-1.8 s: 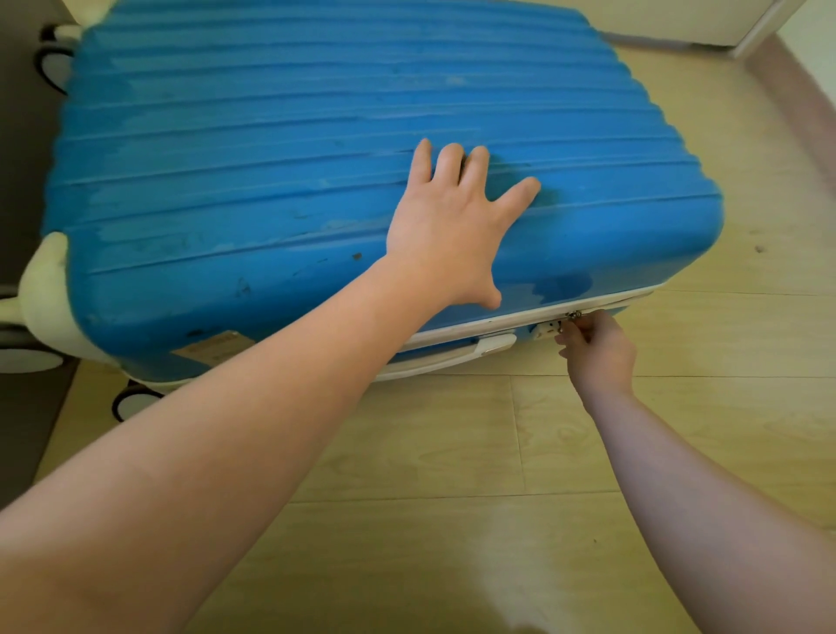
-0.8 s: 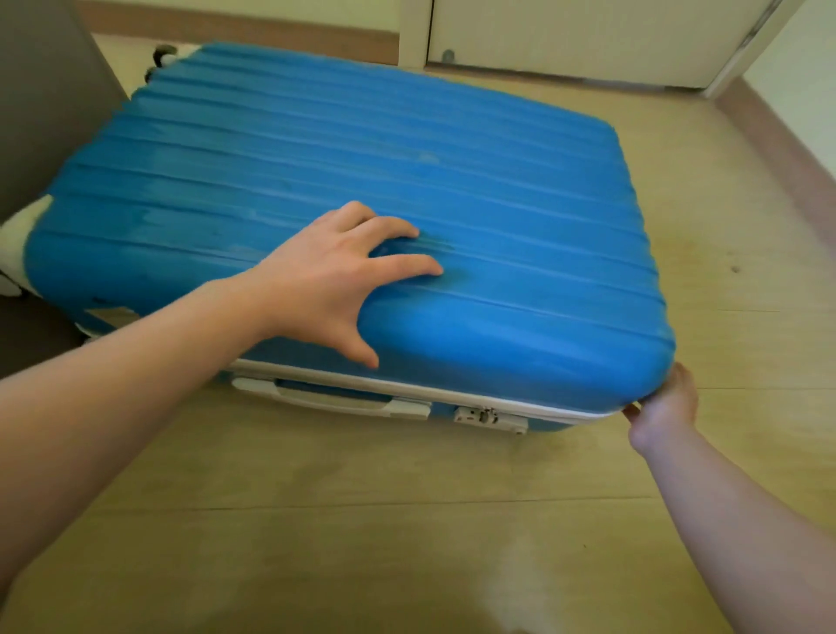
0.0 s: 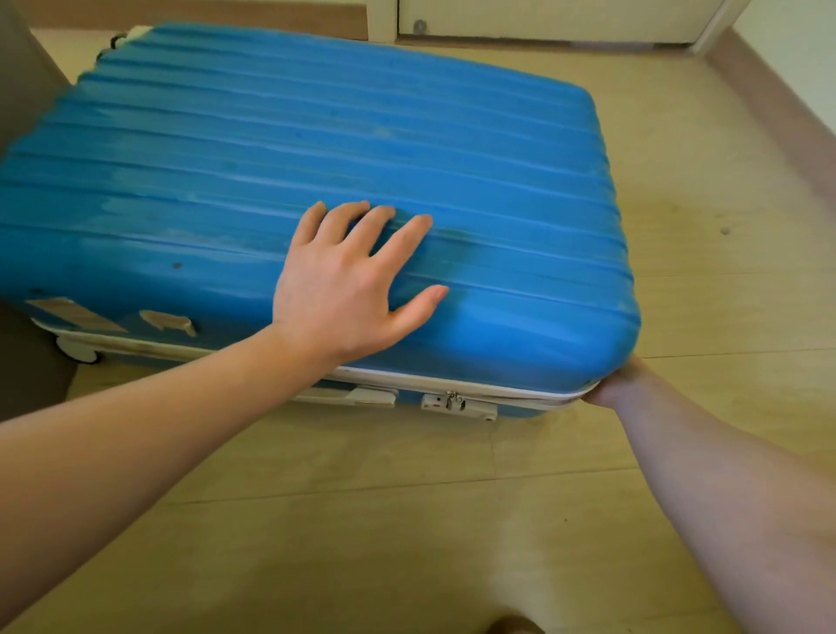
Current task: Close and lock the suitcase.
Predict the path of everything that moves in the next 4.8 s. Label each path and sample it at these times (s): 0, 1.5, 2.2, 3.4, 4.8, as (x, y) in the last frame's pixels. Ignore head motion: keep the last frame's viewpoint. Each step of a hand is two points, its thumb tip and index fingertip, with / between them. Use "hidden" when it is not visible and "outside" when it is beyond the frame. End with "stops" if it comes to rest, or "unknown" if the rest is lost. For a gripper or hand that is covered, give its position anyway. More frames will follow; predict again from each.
blue hard-shell suitcase: (340, 209) (378, 226) (344, 228) (406, 178) (421, 156)
left hand: (434, 275)/(410, 221) (542, 372)/(547, 236) (489, 392)/(547, 268) (359, 374)/(441, 247) (475, 300)/(518, 196)
right hand: (566, 331)/(549, 326) (605, 304)/(597, 300) (548, 295)/(542, 292) (565, 313)/(555, 310) (530, 359)/(517, 368)

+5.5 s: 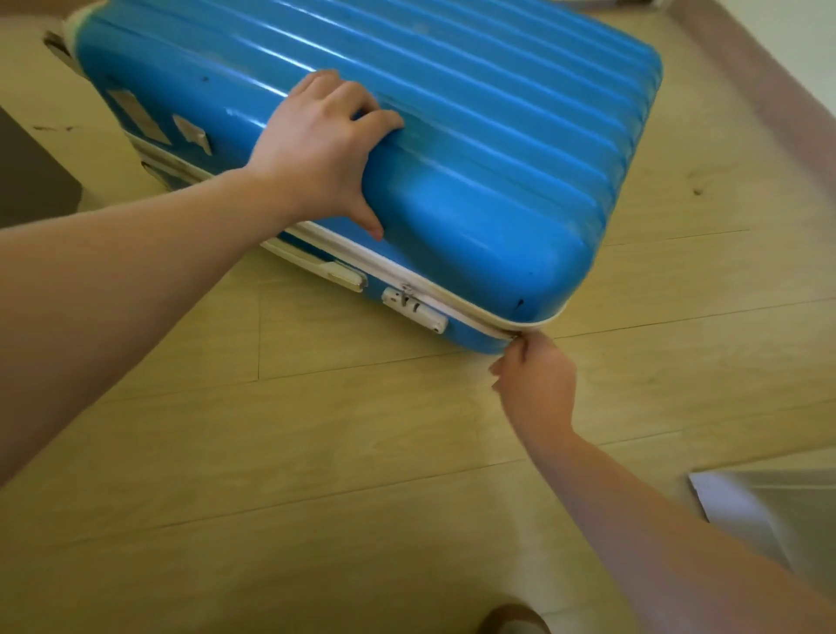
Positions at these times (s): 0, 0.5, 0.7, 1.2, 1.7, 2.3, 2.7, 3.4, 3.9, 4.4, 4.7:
blue hard-shell suitcase: (379, 137) (386, 143) (383, 142) (382, 139) (386, 138) (376, 140) (382, 142) (393, 156) (392, 167) (393, 167) (388, 160)
left hand: (380, 239)/(384, 115) (495, 240)/(499, 128) (495, 242)/(497, 130) (487, 249)/(493, 137) (484, 242)/(495, 131) (467, 245)/(476, 135) (491, 251)/(495, 143) (484, 254)/(489, 135) (487, 261)/(493, 144) (488, 256)/(494, 142) (495, 259)/(495, 144)
right hand: (521, 336)/(507, 348) (612, 311)/(601, 327) (590, 310)/(581, 323) (580, 320)/(575, 332) (616, 318)/(612, 330) (556, 323)/(545, 333) (558, 314)/(552, 324) (540, 298)/(539, 306) (539, 309)/(539, 316) (532, 300)/(534, 305) (528, 312)/(522, 315)

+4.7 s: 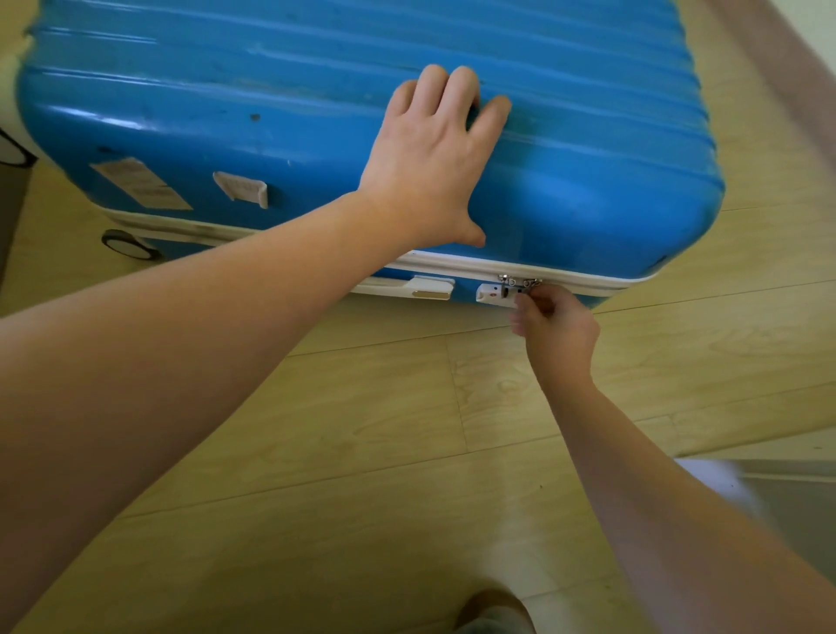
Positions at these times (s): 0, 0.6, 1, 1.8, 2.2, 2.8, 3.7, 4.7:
blue hard-shell suitcase: (368, 120) (372, 122) (369, 127) (370, 123) (360, 134) (323, 121) hidden hidden
left hand: (486, 235)/(489, 103) (502, 244)/(514, 113) (503, 247)/(515, 115) (454, 300)/(427, 156) (515, 281)/(468, 192) (414, 224)/(388, 171) unknown
right hand: (521, 293)/(515, 296) (531, 297)/(528, 304) (523, 298)/(522, 299) (575, 307)/(555, 309) (569, 310)/(547, 323) (540, 267)/(518, 278) unknown

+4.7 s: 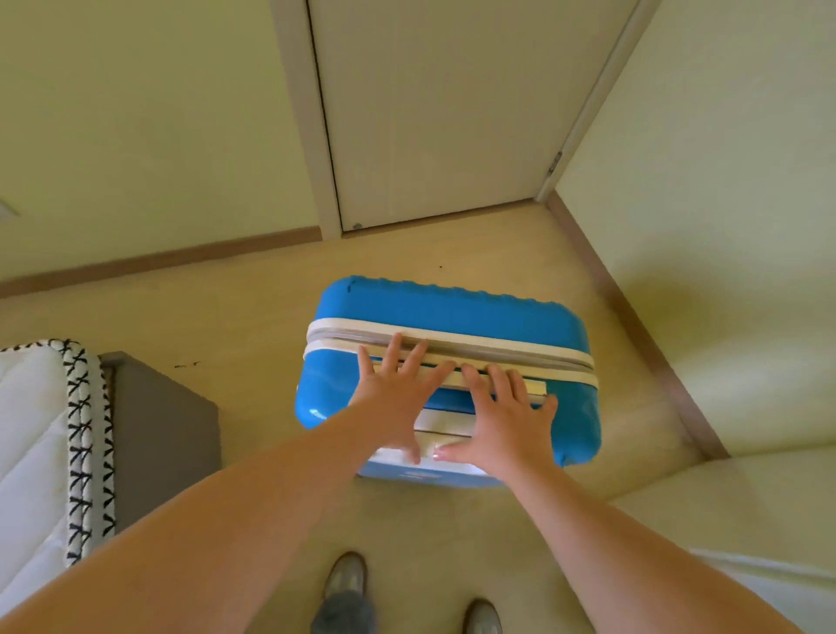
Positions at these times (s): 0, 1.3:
blue hard-shell suitcase: (448, 376) (792, 315)
left hand: (422, 458)/(450, 353) (745, 324)/(819, 294)
right hand: (432, 444)/(465, 357) (760, 327)/(834, 306)

